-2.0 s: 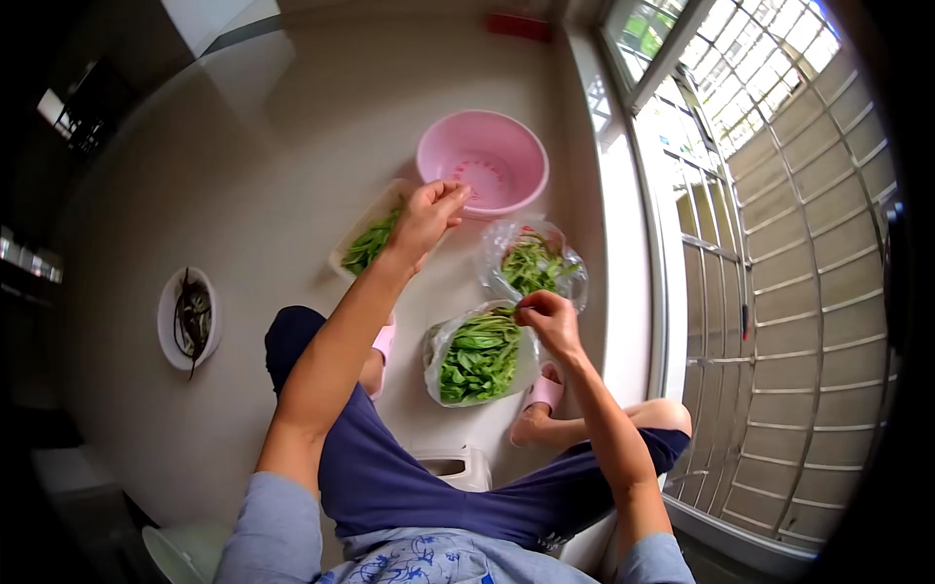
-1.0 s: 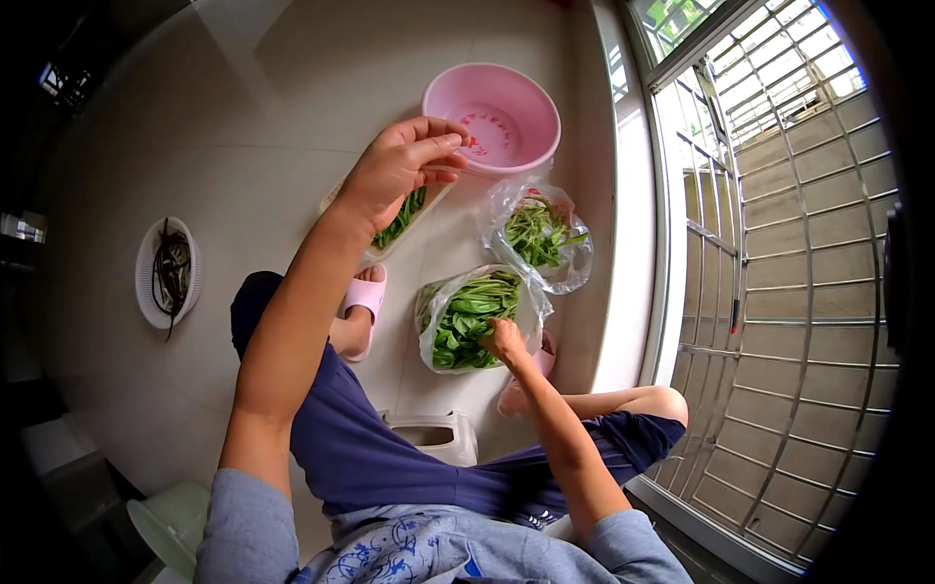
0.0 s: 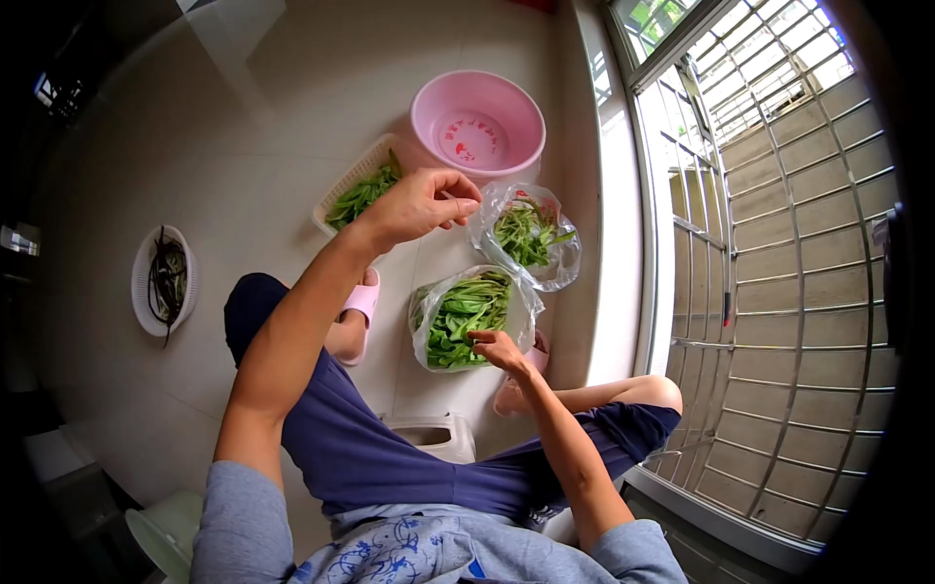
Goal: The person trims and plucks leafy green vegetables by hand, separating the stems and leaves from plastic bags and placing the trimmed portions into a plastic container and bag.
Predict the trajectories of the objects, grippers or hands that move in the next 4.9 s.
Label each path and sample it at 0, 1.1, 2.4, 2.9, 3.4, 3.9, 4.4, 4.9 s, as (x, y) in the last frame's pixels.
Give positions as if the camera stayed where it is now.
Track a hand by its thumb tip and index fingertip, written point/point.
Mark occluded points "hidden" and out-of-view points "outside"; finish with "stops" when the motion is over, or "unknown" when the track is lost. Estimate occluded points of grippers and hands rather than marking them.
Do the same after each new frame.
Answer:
leafy green sprig: (470, 340) (523, 291) (530, 280) (543, 274) (547, 261) (559, 264) (572, 259) (586, 258)
left hand: (475, 207)/(476, 205) (489, 278)/(496, 279) (512, 270)/(514, 274) (521, 270)/(522, 275) (524, 261)/(527, 263) (540, 255)/(544, 261) (537, 240)/(539, 247) (521, 195)/(513, 198)
right hand: (478, 347)/(472, 335) (566, 274)/(554, 284) (540, 294)/(532, 297) (548, 293)/(539, 297) (544, 294)/(541, 287) (555, 281)/(551, 274) (583, 270)/(582, 268) (609, 262)/(608, 260)

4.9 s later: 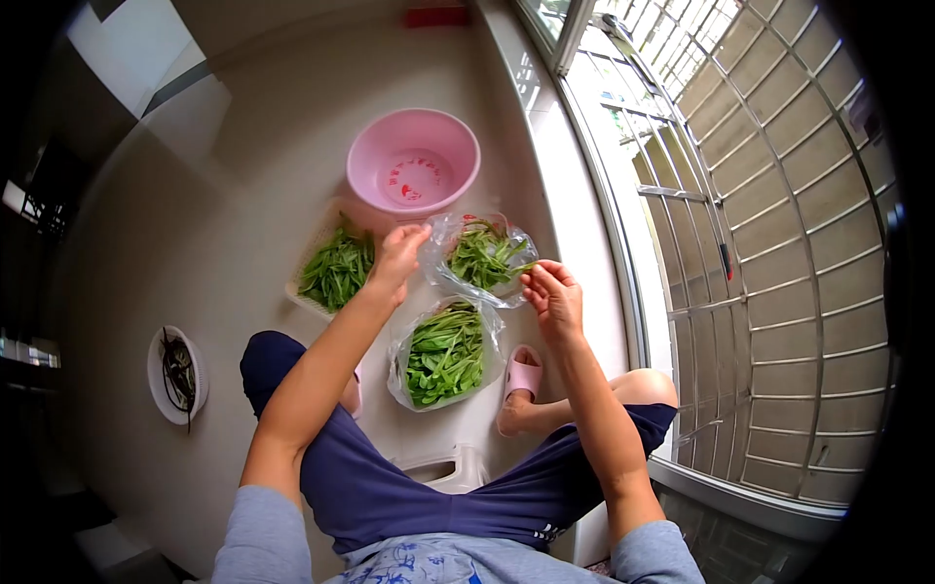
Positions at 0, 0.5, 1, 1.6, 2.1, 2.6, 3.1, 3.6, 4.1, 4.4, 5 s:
leafy green sprig: (513, 270) (337, 259) hidden hidden hidden hidden hidden hidden hidden hidden hidden
leafy green sprig: hidden hidden hidden (445, 364) (435, 354) (461, 356) (446, 352) (446, 347) (451, 336) (451, 335) (442, 320)
left hand: (428, 229)/(428, 233) (254, 213)/(263, 212) (273, 230)/(283, 223) (330, 252)/(339, 245) (427, 328)/(428, 330) (436, 326)/(439, 326) (428, 322)/(427, 328) (438, 322)/(434, 327) (438, 314)/(437, 316) (431, 310)/(430, 312) (424, 305)/(422, 306)
right hand: (538, 267)/(539, 265) (352, 265)/(358, 255) (458, 334)/(458, 338) (445, 355)/(449, 358) (438, 352)/(445, 354) (462, 348)/(465, 350) (460, 342)/(460, 347) (449, 345)/(455, 346) (465, 325)/(460, 328) (459, 322)/(456, 326) (486, 295)/(483, 296)

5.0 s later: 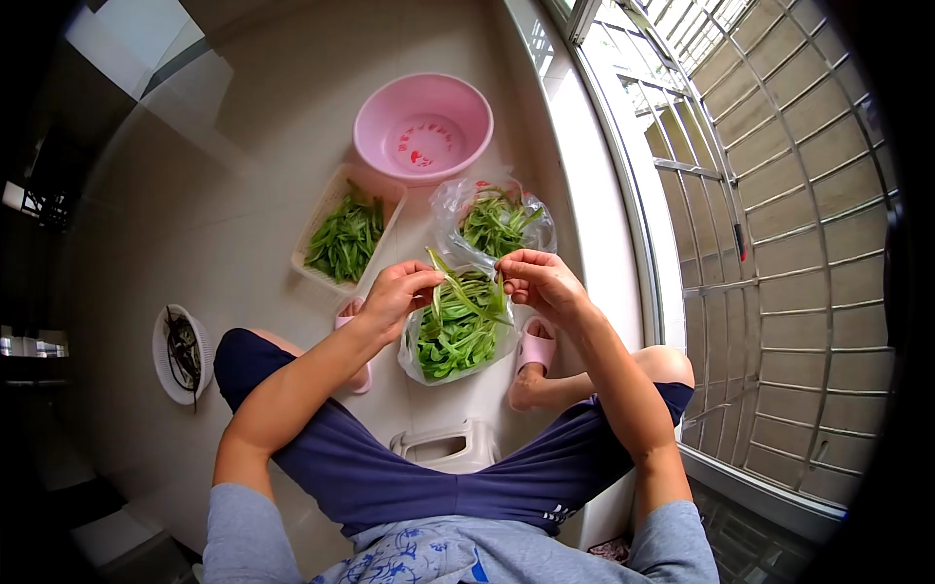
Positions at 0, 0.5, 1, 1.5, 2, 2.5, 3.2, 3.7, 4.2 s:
leafy green sprig: (459, 291) (473, 313) (456, 318) (450, 311) (460, 318) (458, 308) (460, 298) (466, 293) (573, 249)
left hand: (439, 275)/(437, 276) (459, 291)/(461, 292) (465, 290)/(468, 290) (453, 282)/(456, 280) (451, 279)/(457, 278) (445, 273)/(449, 275) (446, 271)/(449, 277) (446, 264)/(448, 265) (495, 211)/(494, 217)
right hand: (507, 264)/(503, 266) (491, 271)/(488, 274) (488, 275)/(487, 273) (531, 229)/(532, 207) (463, 285)/(469, 275) (485, 286)/(484, 287) (484, 285)/(479, 288) (470, 296)/(466, 300) (593, 220)/(588, 221)

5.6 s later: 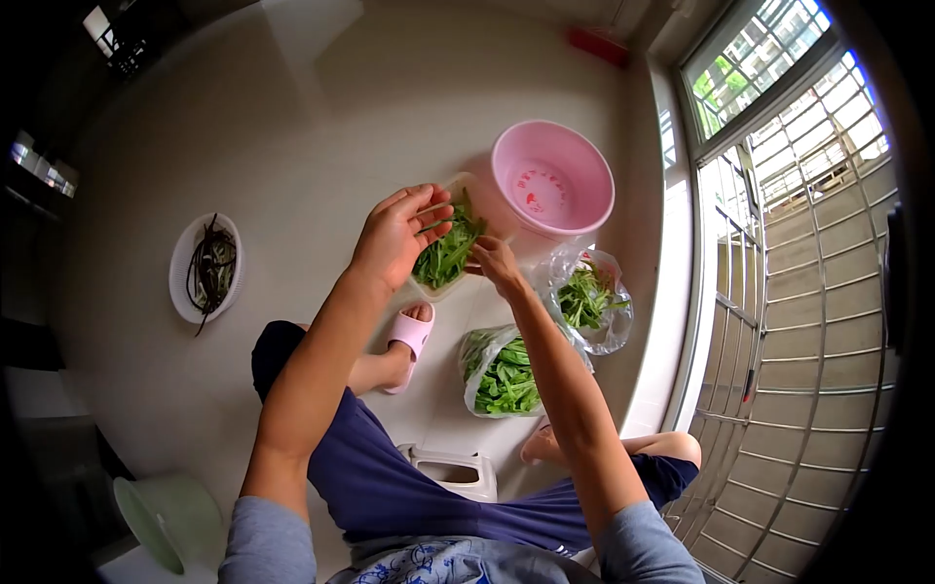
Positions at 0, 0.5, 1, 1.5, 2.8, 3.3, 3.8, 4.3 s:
leafy green sprig: hidden hidden hidden (535, 382) (576, 390) (574, 388) (582, 398) (585, 402)
left hand: (425, 189)/(438, 191) (450, 199)/(462, 200) (509, 218)/(520, 218) (517, 245)/(524, 246) (582, 362)/(580, 352) (574, 356)/(573, 351) (577, 367)/(578, 358) (582, 375)/(585, 362)
right hand: (475, 241)/(470, 240) (541, 332)/(538, 332) (540, 383)/(535, 373) (537, 384)/(536, 383) (604, 348)/(595, 346) (591, 371)/(585, 370) (590, 377)/(584, 382) (591, 379)/(584, 381)

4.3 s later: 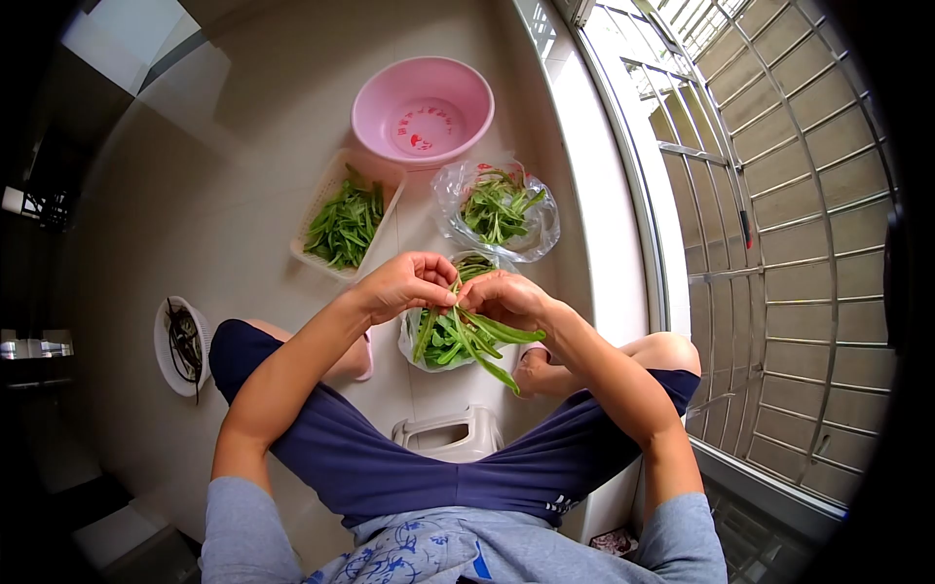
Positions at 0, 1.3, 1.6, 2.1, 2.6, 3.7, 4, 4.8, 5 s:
leafy green sprig: (472, 328) (490, 304) (505, 289) (593, 245) (502, 284) hidden hidden hidden hidden
left hand: (451, 301)/(454, 284) (450, 282)/(452, 267) (459, 266)/(459, 255) (494, 191)/(477, 174) (356, 153)/(357, 145) (353, 191)/(358, 179) (362, 188)/(368, 176) (339, 194)/(347, 182) (336, 196)/(346, 184)
right hand: (467, 301)/(461, 306) (465, 288)/(463, 297) (485, 257)/(483, 267) (596, 198)/(587, 204) (485, 251)/(482, 255) (542, 228)/(559, 204) (548, 225)/(554, 203) (508, 259)/(521, 243) (527, 233)/(544, 207)

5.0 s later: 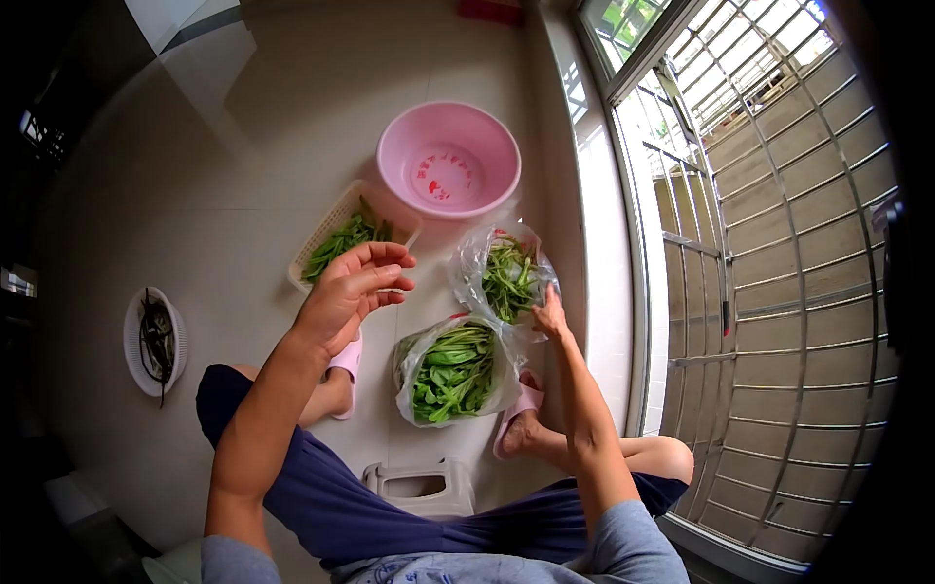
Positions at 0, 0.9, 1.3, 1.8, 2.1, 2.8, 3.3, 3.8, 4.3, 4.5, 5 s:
leafy green sprig: hidden hidden hidden hidden hidden (471, 367) (483, 432) (482, 442) (481, 449) (471, 462) (464, 464)
left hand: (394, 268)/(403, 254) (464, 321)/(457, 307) (487, 294)/(492, 284) (477, 316)/(492, 299) (450, 352)/(457, 329) (437, 395)/(436, 366) (495, 413)/(502, 377) (471, 417)/(477, 396) (469, 410)/(470, 402) (466, 421)/(468, 416) (465, 423)/(466, 418)
right hand: (531, 306)/(550, 282) (538, 309)/(551, 289) (539, 289)/(534, 282) (522, 286)/(516, 284) (469, 368)/(465, 360) (475, 367)/(474, 365) (494, 395)/(493, 386) (497, 420)/(496, 424) (486, 423)/(488, 430) (490, 434)/(487, 438) (487, 431)/(481, 440)

